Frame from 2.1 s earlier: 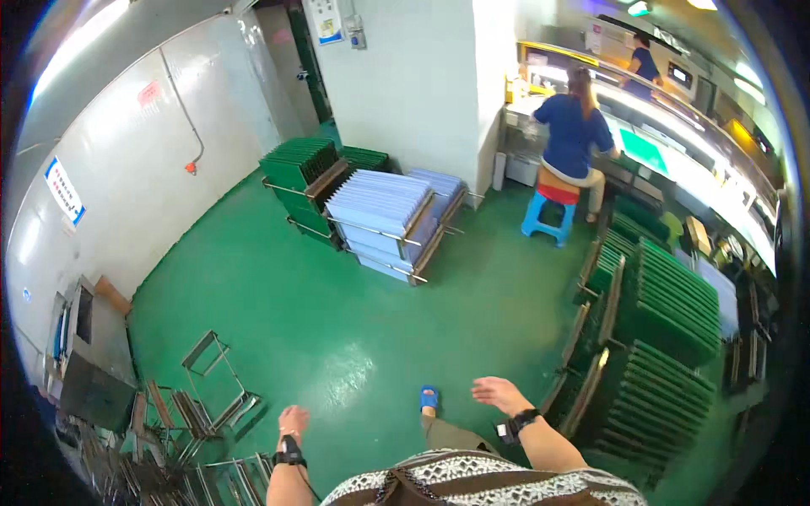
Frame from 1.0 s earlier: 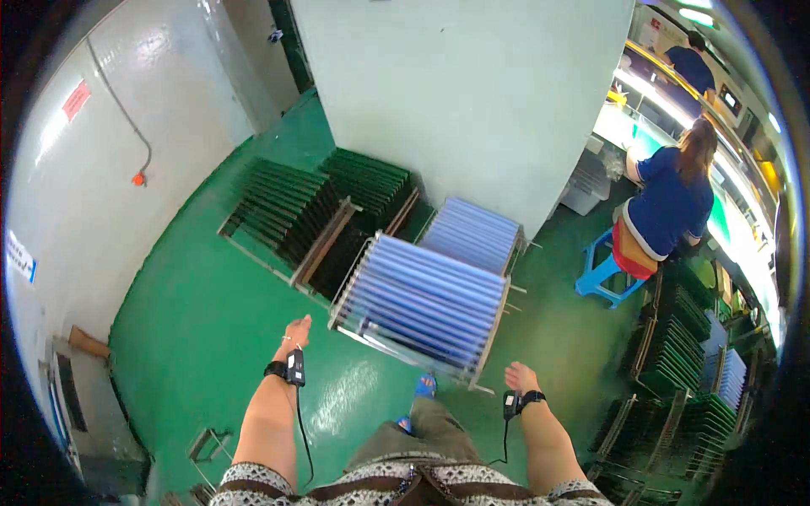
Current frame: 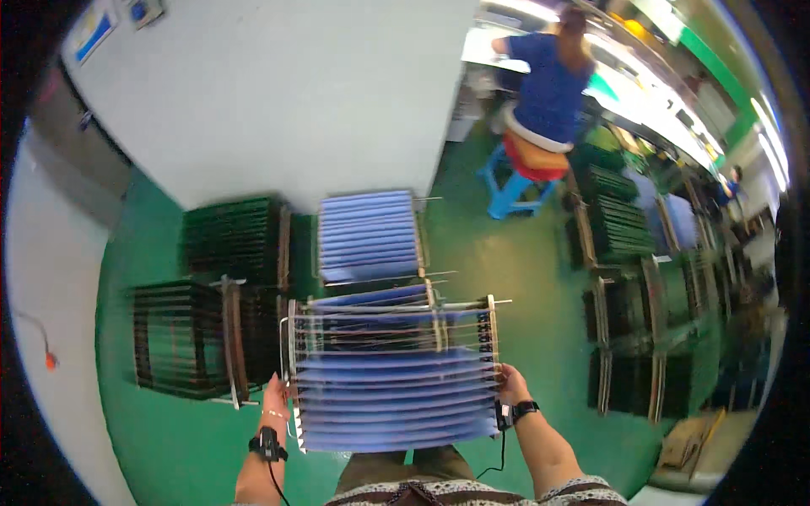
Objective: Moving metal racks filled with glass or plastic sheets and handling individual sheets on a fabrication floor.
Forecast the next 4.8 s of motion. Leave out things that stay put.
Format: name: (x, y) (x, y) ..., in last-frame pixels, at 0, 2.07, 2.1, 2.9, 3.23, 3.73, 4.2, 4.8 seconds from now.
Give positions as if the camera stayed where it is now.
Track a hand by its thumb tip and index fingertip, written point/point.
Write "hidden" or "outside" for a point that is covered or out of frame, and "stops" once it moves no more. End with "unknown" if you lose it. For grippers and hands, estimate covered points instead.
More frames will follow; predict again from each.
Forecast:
metal rack of pale blue sheets: (395, 378) (652, 463) (657, 459) (728, 342) (724, 297) (695, 283) (668, 276) (651, 276)
left hand: (275, 373)/(289, 379) (675, 418)/(673, 417) (679, 411)/(677, 410) (710, 315)/(708, 317) (690, 312)/(690, 313) (674, 337)/(674, 334) (670, 326)/(670, 320) (661, 332)/(659, 329)
right hand: (503, 365)/(495, 367) outside outside (728, 366)/(727, 369) (732, 279)/(734, 281) (694, 240)/(694, 243) (654, 239)/(653, 242) (671, 273)/(670, 280)

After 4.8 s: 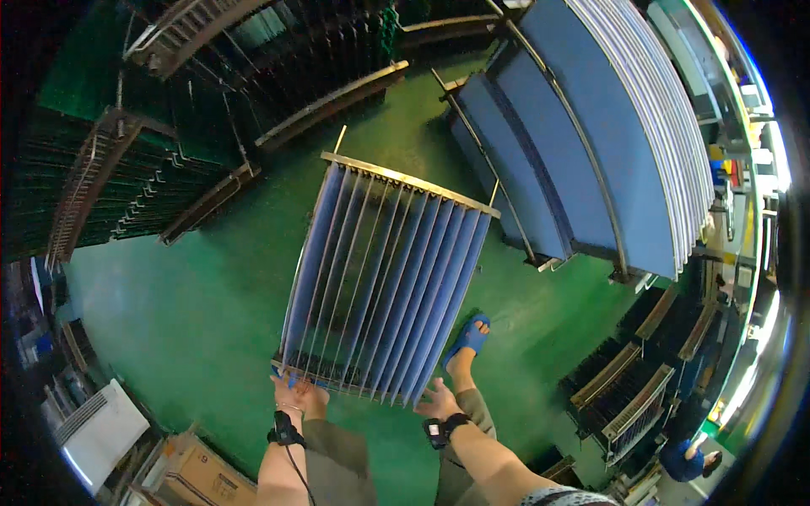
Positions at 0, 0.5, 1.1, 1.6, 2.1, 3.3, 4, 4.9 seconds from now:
metal rack of pale blue sheets: (383, 281) (392, 290) (413, 237) (494, 244) stops
left hand: (277, 375)/(291, 370) (306, 386)/(318, 384) (392, 363)/(402, 366) (425, 362)/(431, 359) (228, 468)/(237, 467) (47, 276)/(50, 278) (55, 165)/(56, 167) outside
right hand: (440, 378)/(427, 384) (449, 384)/(442, 385) (517, 298)/(513, 292) (543, 333)/(542, 331) (458, 446)/(460, 440) (68, 143)/(69, 148) (121, 22)/(124, 26) outside

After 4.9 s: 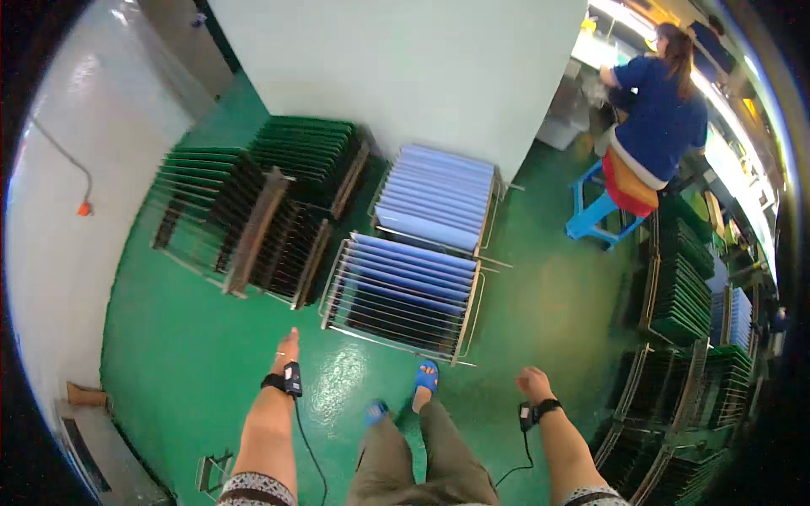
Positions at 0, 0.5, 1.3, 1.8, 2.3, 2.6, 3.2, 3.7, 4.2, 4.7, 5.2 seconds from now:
metal rack of pale blue sheets: (404, 295) (395, 290) (405, 383) (478, 503) outside hidden hidden hidden hidden hidden (731, 419)
left hand: (295, 331)/(295, 341) (304, 273)/(318, 284) (305, 287)/(306, 296) (492, 341)/(487, 346) outside outside outside unknown
right hand: (524, 371)/(522, 375) (477, 318)/(469, 318) (486, 498)/(486, 491) outside outside unknown

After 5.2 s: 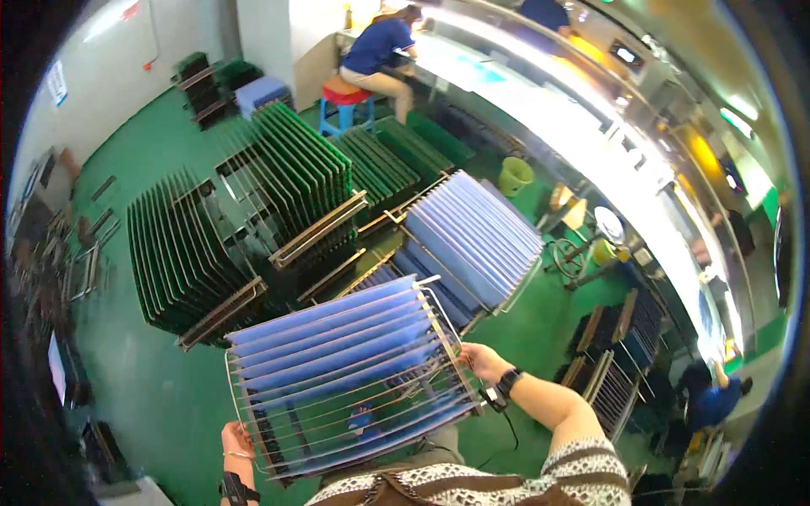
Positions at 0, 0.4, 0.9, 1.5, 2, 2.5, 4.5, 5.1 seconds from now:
metal rack of pale blue sheets: (351, 377) (381, 369) (390, 344) (398, 329) (398, 317) (402, 318) (354, 340) (354, 340)
left hand: (234, 423)/(240, 427) (329, 494)/(339, 495) (435, 452)/(439, 445) (469, 397)/(473, 393) (465, 376)/(475, 374) (436, 403)/(437, 397) outside (165, 471)/(167, 476)
right hand: (460, 349)/(461, 351) (413, 297)/(411, 305) (374, 258)/(377, 259) (364, 247)/(358, 252) (366, 224)/(359, 229) (512, 333)/(510, 340) (292, 412)/(295, 416) (94, 375)/(94, 378)

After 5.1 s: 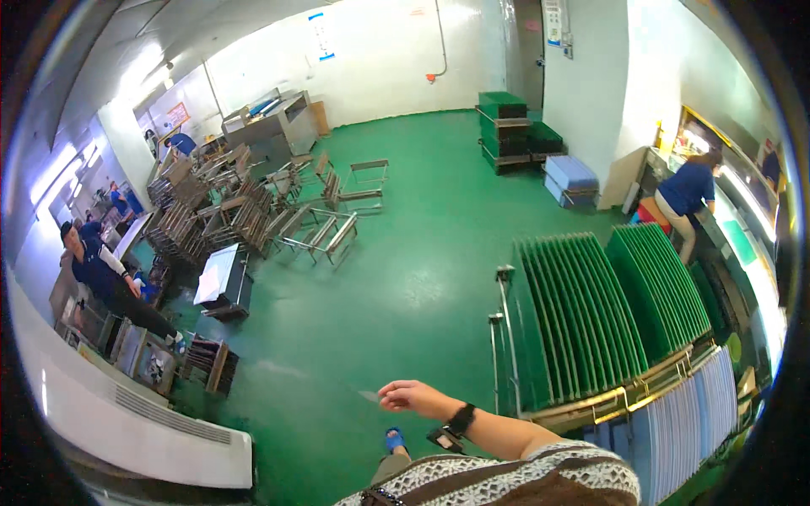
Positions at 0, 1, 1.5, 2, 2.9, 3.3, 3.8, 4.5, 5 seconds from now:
metal rack of pale blue sheets: (571, 181) (571, 181) (571, 181) (571, 181) (566, 190) (566, 167) (561, 144) (488, 145) (442, 163)
left hand: (340, 486)/(339, 492) (357, 283)/(354, 286) (455, 163)/(456, 166) (485, 147)/(484, 151) (551, 171)/(551, 175) (552, 152)/(552, 156) (581, 143)/(576, 143) (536, 163)/(528, 165) (488, 198)/(484, 203)
right hand: (391, 392)/(383, 392) (485, 102)/(477, 107) (553, 136)/(551, 139) (599, 127)/(599, 131) (583, 213)/(581, 212) (578, 187)/(577, 186) (531, 145)/(532, 147) (438, 127)/(438, 136) (407, 135)/(408, 144)

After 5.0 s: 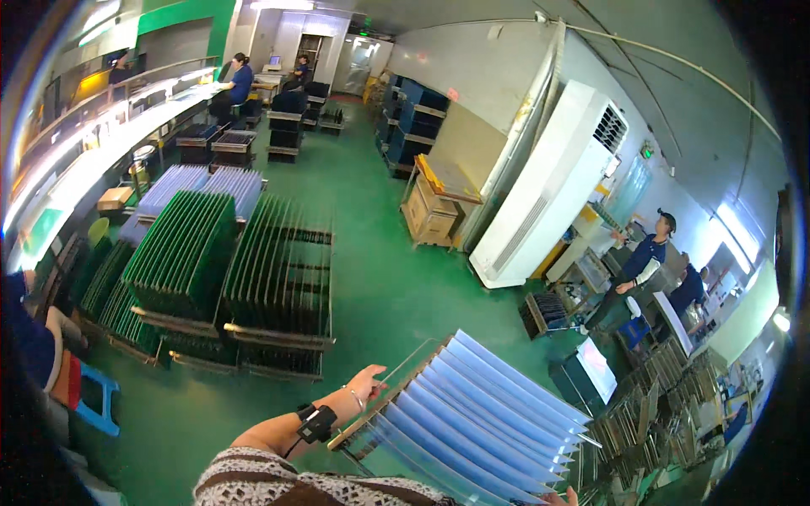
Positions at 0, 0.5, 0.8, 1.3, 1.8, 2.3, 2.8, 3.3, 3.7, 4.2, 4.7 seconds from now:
metal rack of pale blue sheets: (475, 426) (472, 288) (439, 230) (398, 177) (337, 141) (296, 121) (255, 117) (212, 120) (187, 130) (186, 143) (187, 151)
left hand: (381, 368)/(383, 380) (390, 280)/(396, 290) (373, 239)/(379, 246) (346, 193)/(349, 197) (306, 160)/(313, 162) (271, 137)/(276, 138) (245, 137)/(247, 140) (208, 137)/(210, 139) (209, 141)/(208, 142) (234, 141)/(230, 143) (229, 139)/(224, 141)
right hand: (564, 492)/(548, 490) (562, 315)/(555, 313) (516, 233)/(509, 239) (457, 170)/(453, 175) (373, 125)/(370, 132) (327, 103)/(325, 109) (270, 96)/(270, 100) (223, 96)/(222, 102) (176, 111)/(177, 113) (149, 138)/(152, 138) (147, 158)/(151, 159)

